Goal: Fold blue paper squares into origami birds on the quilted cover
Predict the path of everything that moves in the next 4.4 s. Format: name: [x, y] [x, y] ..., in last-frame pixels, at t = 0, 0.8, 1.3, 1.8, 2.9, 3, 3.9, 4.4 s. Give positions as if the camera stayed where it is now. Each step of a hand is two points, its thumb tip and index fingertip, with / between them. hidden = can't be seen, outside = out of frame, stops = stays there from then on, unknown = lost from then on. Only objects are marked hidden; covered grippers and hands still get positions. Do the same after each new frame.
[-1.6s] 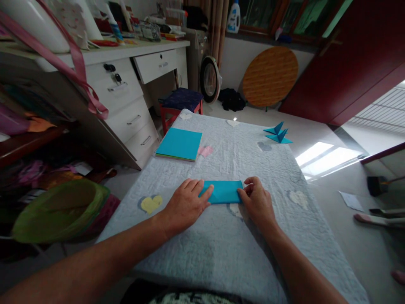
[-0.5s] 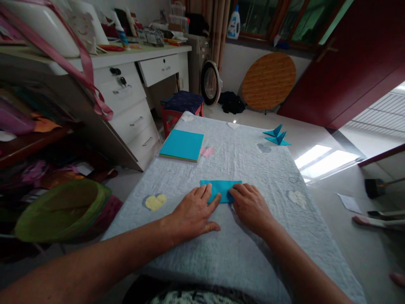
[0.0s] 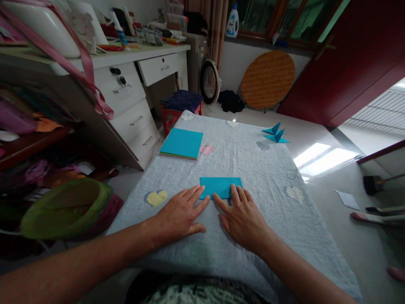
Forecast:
left hand: [205, 230]/[209, 199] [197, 225]/[201, 201] [207, 203]/[204, 175] [212, 195]/[213, 187] [217, 186]/[220, 187] [219, 190]/[221, 191] [211, 187]/[218, 189] [211, 190]/[219, 191]
right hand: [219, 215]/[214, 194] [243, 222]/[242, 198] [241, 200]/[242, 181] [236, 193]/[235, 174] [242, 196]/[233, 183] [238, 198]/[230, 187] stops

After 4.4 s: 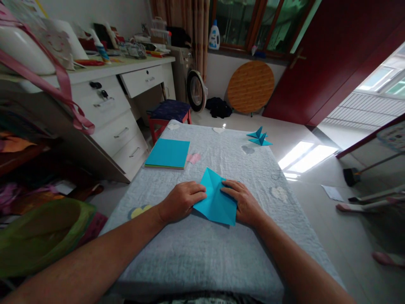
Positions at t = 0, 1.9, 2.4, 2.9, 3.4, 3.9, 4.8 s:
creased blue paper square: [215, 195] [215, 196] [217, 196] [224, 197] [226, 202] [225, 208] [226, 205]
right hand: [225, 205]/[219, 191] [228, 203]/[220, 190] [228, 204]/[222, 190] [236, 206]/[229, 191] [237, 207]/[231, 194] [244, 225]/[230, 208] [240, 207]/[240, 193]

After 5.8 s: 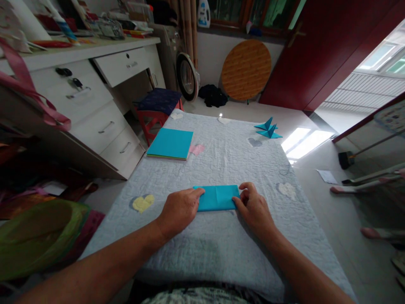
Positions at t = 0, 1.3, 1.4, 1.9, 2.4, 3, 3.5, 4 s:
left hand: [197, 199]/[203, 195] [214, 215]/[223, 210] [214, 215]/[223, 210] [216, 220]/[223, 210] [218, 234]/[224, 211] [202, 230]/[206, 215] [195, 230]/[199, 216] [191, 227]/[193, 216]
right hand: [237, 198]/[238, 191] [239, 198]/[241, 190] [239, 198]/[241, 190] [239, 197]/[239, 191] [225, 212]/[220, 212] [212, 236]/[209, 210] [231, 234]/[228, 211] [251, 222]/[246, 209]

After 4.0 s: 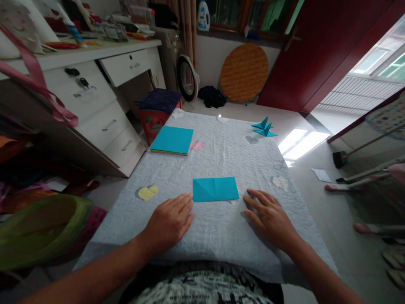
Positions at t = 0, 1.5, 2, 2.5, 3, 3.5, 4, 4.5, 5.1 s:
creased blue paper square: [215, 189] [212, 183] [213, 179] stops
left hand: [192, 214]/[194, 204] [199, 200]/[209, 199] [206, 204]/[209, 203] [207, 205]/[202, 210] [207, 198]/[209, 198] [205, 189]/[202, 190] [202, 186]/[198, 189] [201, 185]/[198, 189] [200, 185]/[198, 180]
right hand: [247, 210]/[242, 199] [232, 197]/[226, 193] [227, 200]/[218, 196] [232, 194]/[228, 196] [233, 191]/[230, 194] [235, 189]/[232, 191] stops

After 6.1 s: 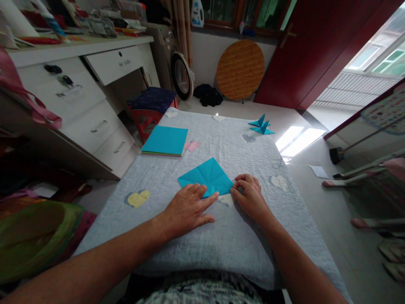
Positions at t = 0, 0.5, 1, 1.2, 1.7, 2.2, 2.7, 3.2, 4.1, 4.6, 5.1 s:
right hand: [233, 190]/[233, 192] [241, 188]/[239, 189] [231, 188]/[232, 188] [226, 188]/[231, 191] [234, 189]/[237, 186] [245, 193]/[237, 194] [235, 194]/[230, 190] [236, 191]/[234, 192] [234, 189]/[234, 192] [247, 184]/[243, 180] [217, 203]/[211, 204]

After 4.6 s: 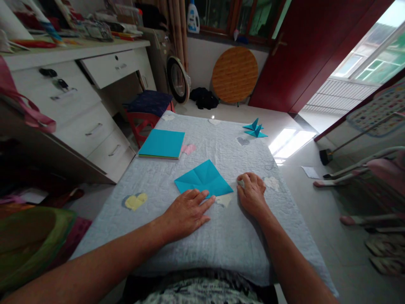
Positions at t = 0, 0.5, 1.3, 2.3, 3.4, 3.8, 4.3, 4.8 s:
left hand: [208, 219]/[214, 200] [207, 219]/[209, 202] [190, 222]/[192, 207] [183, 205]/[186, 182] [193, 198]/[191, 201] [196, 204]/[195, 207] [192, 194]/[190, 198] [191, 188]/[182, 196]
right hand: [241, 185]/[238, 181] [213, 204]/[207, 205] [216, 217]/[214, 196] [214, 198]/[207, 188] [218, 193]/[214, 197] [212, 196]/[211, 199] [220, 195]/[216, 198] [220, 192]/[217, 196]

